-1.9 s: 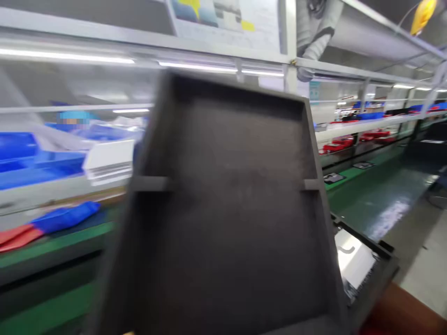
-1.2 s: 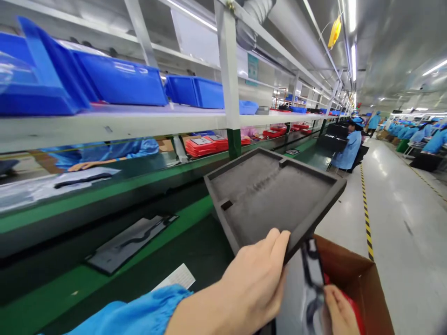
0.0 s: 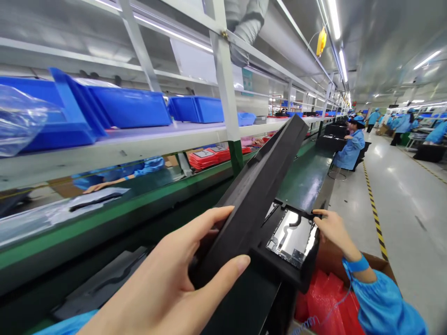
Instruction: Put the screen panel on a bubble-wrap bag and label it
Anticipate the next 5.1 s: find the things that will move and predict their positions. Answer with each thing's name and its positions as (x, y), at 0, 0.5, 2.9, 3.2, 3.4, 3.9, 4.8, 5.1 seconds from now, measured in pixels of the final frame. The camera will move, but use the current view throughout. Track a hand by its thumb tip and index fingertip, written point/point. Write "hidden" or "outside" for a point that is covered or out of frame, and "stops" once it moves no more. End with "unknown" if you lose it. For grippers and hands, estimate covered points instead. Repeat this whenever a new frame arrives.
black foam tray: (255, 200) (255, 201) hidden hidden hidden hidden (277, 224) (277, 224)
screen panel with flex cable: hidden hidden hidden outside outside hidden (125, 306) (160, 281)
screen panel with flex cable: hidden hidden outside outside outside outside (239, 197) (250, 197)
right hand: (318, 222)/(318, 210) (278, 219)/(282, 216) unknown

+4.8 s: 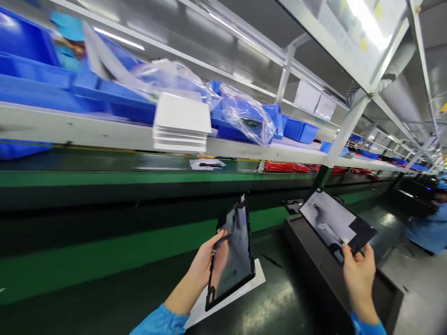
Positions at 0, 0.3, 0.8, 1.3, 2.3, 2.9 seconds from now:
screen panel with flex cable: (230, 253) (249, 250) (284, 244) (312, 238) stops
screen panel with flex cable: (337, 223) (331, 225) (317, 232) hidden hidden hidden
screen panel with flex cable: (293, 206) (293, 206) (293, 206) (293, 206) (279, 211) (278, 200)
left hand: (224, 232)/(229, 234) (245, 231)/(251, 236) unknown
right hand: (343, 242)/(354, 236) (341, 242)/(335, 225) (305, 245)/(303, 235) (330, 236)/(328, 241) (326, 244)/(329, 254) (328, 238)/(330, 247)

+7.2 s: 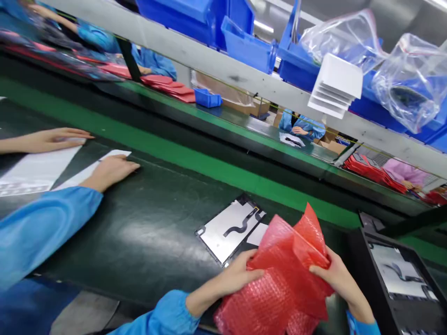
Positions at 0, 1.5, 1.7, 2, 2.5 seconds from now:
stack of red bubble-wrap bags: (278, 279) (266, 272) (269, 273) (261, 276) (256, 280)
left hand: (267, 278)/(269, 260) (248, 263)/(254, 248) (245, 268)/(250, 249) (244, 261)/(251, 249) (241, 269)/(246, 252)
right hand: (310, 267)/(310, 249) (292, 235)/(288, 239) (331, 242)/(325, 239) (282, 290)/(264, 266) (299, 267)/(310, 249)

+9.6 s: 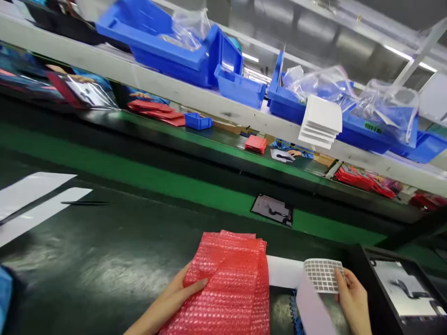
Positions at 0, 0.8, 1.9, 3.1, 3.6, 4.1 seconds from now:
screen panel with flex cable: (272, 209) (265, 206) (217, 271) (241, 267) (241, 267) (241, 275)
stack of red bubble-wrap bags: (223, 287) (230, 301) (230, 301) (230, 301) (230, 301) (230, 287)
grid label sheet: (318, 288) (296, 285) (304, 281) (322, 303) stops
left hand: (209, 269)/(209, 256) (249, 203)/(242, 203) (175, 261)/(164, 261) (287, 327)/(286, 290) (286, 319)/(291, 276) (253, 259)/(246, 235)
right hand: (332, 273)/(329, 275) (324, 265)/(328, 270) (306, 289)/(304, 272) unknown

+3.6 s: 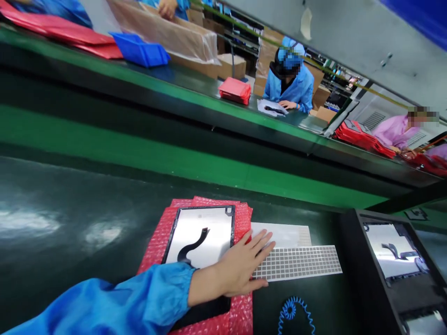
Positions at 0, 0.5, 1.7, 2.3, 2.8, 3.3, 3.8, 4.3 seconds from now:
screen panel with flex cable: (199, 249) (200, 261) (224, 260) (225, 260) (226, 261) (217, 257) stops
stack of red bubble-wrap bags: (199, 265) (196, 265) (222, 258) (225, 258) (227, 257) (219, 259) stops
black tweezers: hidden hidden (299, 257) (318, 263) (335, 268) (293, 227) (292, 231) (294, 243)
left hand: (265, 287)/(274, 245) (225, 234)/(220, 205) (236, 236)/(244, 220) unknown

